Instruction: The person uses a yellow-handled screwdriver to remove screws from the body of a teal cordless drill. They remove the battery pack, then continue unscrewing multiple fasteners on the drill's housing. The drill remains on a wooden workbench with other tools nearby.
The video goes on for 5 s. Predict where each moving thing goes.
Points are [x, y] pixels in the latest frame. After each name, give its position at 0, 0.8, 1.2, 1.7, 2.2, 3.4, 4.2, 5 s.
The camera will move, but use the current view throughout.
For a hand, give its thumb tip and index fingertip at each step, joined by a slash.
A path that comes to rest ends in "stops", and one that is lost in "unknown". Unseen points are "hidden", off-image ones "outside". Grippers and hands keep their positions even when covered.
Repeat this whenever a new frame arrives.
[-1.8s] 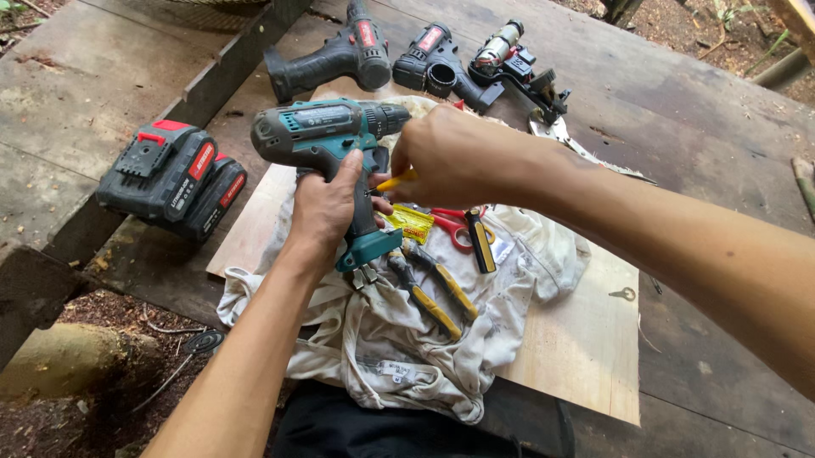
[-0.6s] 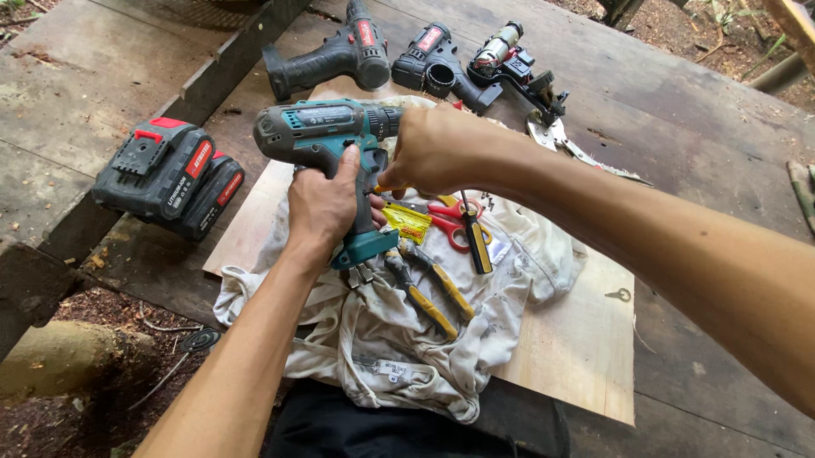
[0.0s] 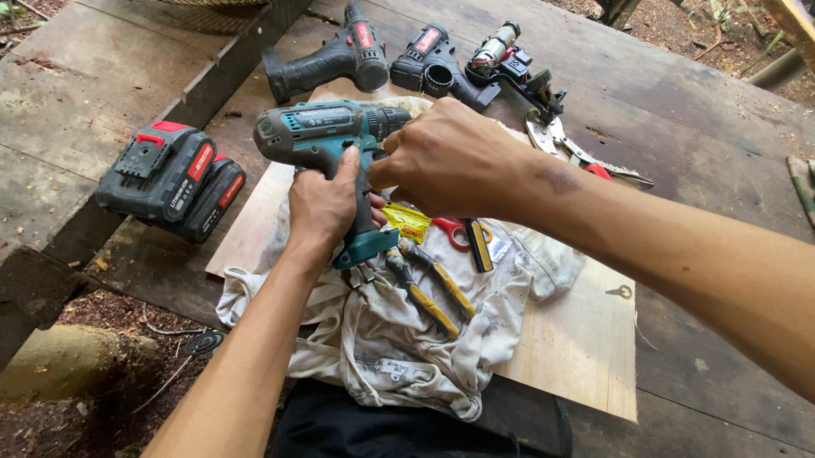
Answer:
yellow-handled screwdriver: [379, 187] [397, 180] [387, 184] [396, 183] [379, 187] [381, 186] hidden [383, 188]
right hand: [389, 198]/[376, 186] [395, 195]/[398, 176] [384, 181]/[398, 182] [398, 198]/[407, 179] [397, 166]/[408, 180] [391, 170]/[407, 179] [392, 178]/[382, 185] [383, 206]/[416, 192]

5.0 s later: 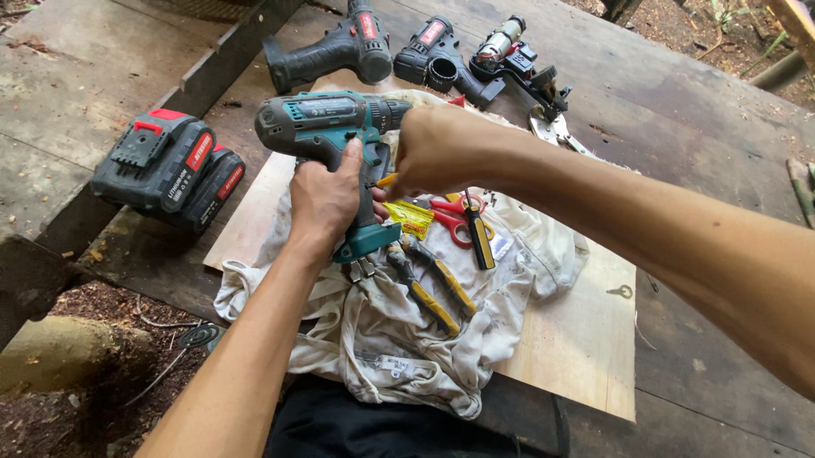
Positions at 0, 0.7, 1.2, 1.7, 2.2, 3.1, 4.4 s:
yellow-handled screwdriver: [388, 181] [385, 182] [382, 182] [386, 178] [389, 180] [394, 182] [497, 231]
right hand: [389, 199]/[422, 186] [390, 174]/[411, 175] [385, 191]/[405, 194] [398, 167]/[409, 173] [385, 188]/[394, 181] [409, 170]/[424, 179] [491, 207]/[495, 201]

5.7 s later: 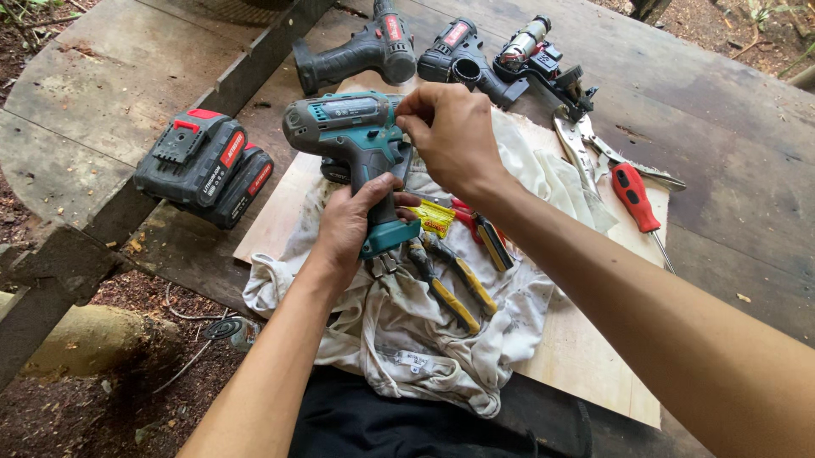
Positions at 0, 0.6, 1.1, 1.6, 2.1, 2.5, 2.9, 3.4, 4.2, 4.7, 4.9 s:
yellow-handled screwdriver: hidden hidden hidden hidden [518, 229] [520, 232] [449, 134] [428, 116] [425, 114] [410, 114] [418, 106]
right hand: [400, 116]/[401, 110] [397, 122]/[398, 116] [396, 122]/[396, 116] [399, 130]/[398, 122] [485, 199]/[507, 186] [499, 230]/[511, 208] [455, 146]/[452, 127] [423, 123]/[426, 109] [422, 124]/[422, 106] [413, 109]/[444, 102] [422, 128]/[415, 95]

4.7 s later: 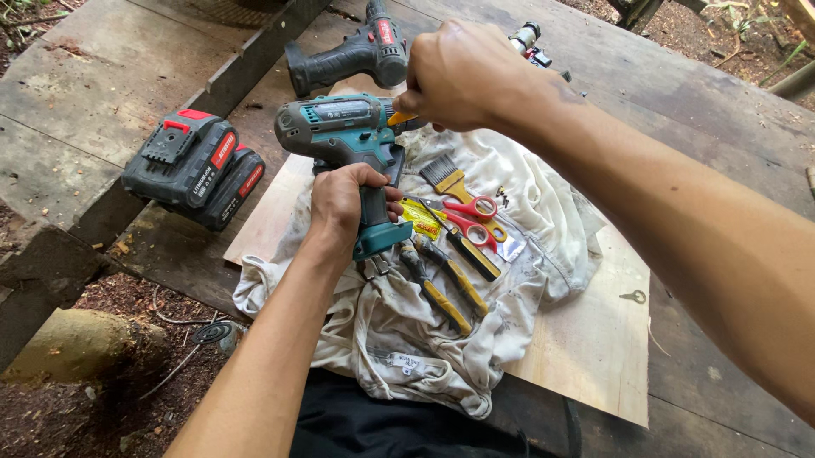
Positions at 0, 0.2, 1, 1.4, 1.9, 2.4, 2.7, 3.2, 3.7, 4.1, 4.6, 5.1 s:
right hand: [406, 111]/[437, 104] [415, 130]/[408, 97] [414, 115]/[420, 100] [399, 114]/[430, 83] [413, 130]/[406, 99] [405, 120]/[426, 100] [413, 119]/[427, 95] [421, 129]/[405, 111] [419, 124]/[402, 109] [417, 121]/[404, 107] [416, 128]/[405, 111] [416, 128]/[406, 115]

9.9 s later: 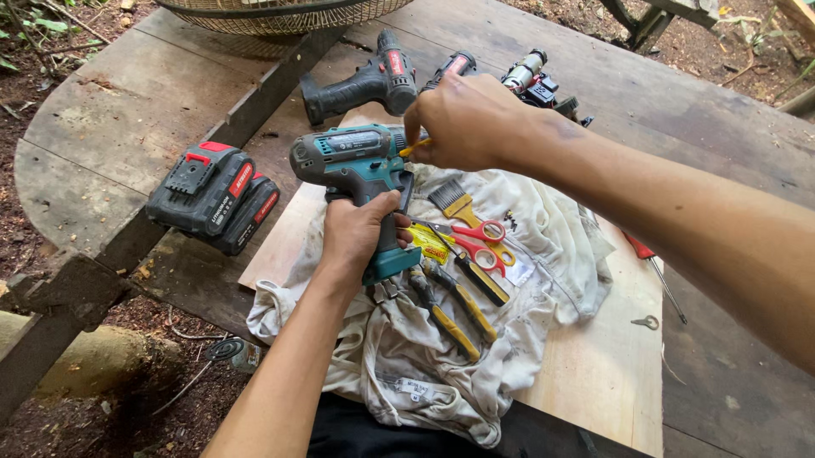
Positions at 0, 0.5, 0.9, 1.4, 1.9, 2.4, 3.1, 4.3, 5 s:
yellow-handled screwdriver: [414, 148] [460, 206] [465, 222] [472, 243] stops
black and yellow screwdriver: [480, 279] [480, 279] [483, 278] [457, 186] [452, 141] [458, 135] [460, 110] [438, 105] [419, 102]
right hand: [419, 158]/[422, 138] [450, 217]/[469, 196] [440, 255]/[462, 234] [439, 144]/[436, 168] [442, 155]/[447, 130] [437, 148]/[440, 130] [452, 122]/[463, 97] [437, 114]/[433, 95] [440, 99]/[412, 91]

